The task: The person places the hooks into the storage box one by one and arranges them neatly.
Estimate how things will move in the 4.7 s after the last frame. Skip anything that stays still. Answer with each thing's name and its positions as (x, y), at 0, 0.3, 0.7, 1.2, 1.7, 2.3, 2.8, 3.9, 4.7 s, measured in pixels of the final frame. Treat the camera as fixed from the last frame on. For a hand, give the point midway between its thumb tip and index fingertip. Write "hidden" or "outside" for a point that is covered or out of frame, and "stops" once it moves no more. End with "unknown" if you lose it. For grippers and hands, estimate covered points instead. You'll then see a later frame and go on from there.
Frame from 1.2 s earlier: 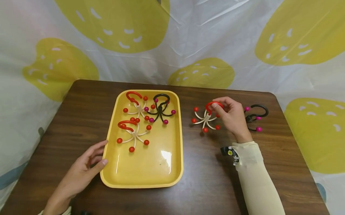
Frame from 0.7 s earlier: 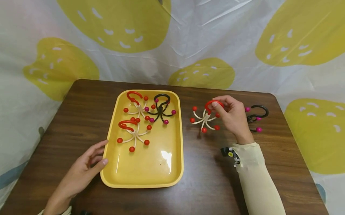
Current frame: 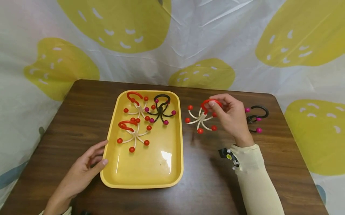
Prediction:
white hook with red handle and red ball tips: (202, 117) (198, 119) (189, 121) (178, 126) (167, 129) (162, 133) (161, 135) stops
right hand: (209, 101) (206, 102) (195, 105) (180, 111) (169, 115) (162, 119) (161, 122) (163, 124) (175, 116)

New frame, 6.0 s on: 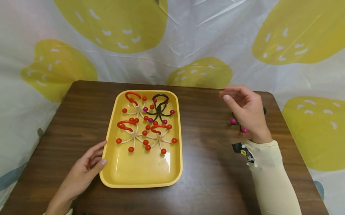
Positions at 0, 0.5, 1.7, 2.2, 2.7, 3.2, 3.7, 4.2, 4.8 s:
black hook with pink ball tips: (241, 124) (241, 124) (246, 118) (246, 118) (245, 120) (244, 118) (240, 117) (235, 116) (226, 118)
right hand: (223, 94) (245, 95) (257, 105) (257, 109) (256, 109) (255, 107) (252, 106) (250, 104) (240, 104)

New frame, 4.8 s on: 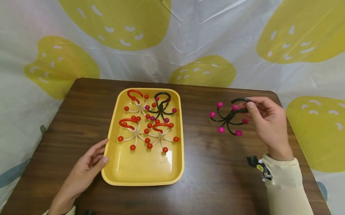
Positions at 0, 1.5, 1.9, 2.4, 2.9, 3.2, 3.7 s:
black hook with pink ball tips: (230, 117) (188, 133) (175, 138) (162, 146) (153, 151) (149, 155) (147, 156)
right hand: (243, 103) (197, 117) (181, 125) (166, 133) (155, 141) (151, 146) (149, 149)

